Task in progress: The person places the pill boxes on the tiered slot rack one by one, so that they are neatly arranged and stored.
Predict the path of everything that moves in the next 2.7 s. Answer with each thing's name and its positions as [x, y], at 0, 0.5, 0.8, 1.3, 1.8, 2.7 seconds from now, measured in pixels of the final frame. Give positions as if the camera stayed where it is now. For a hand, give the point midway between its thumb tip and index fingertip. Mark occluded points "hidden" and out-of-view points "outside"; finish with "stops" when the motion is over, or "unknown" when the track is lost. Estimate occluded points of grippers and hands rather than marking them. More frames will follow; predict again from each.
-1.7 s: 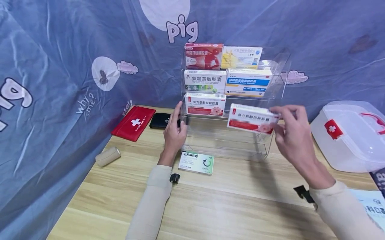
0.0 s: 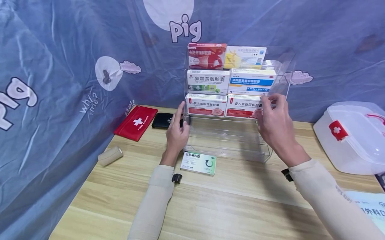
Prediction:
white and green pill box: [199, 163] [199, 163] [199, 163] [200, 164] [218, 172] [240, 129]
right hand: [267, 103] [247, 124] [220, 160] [218, 166] [234, 173] [263, 130]

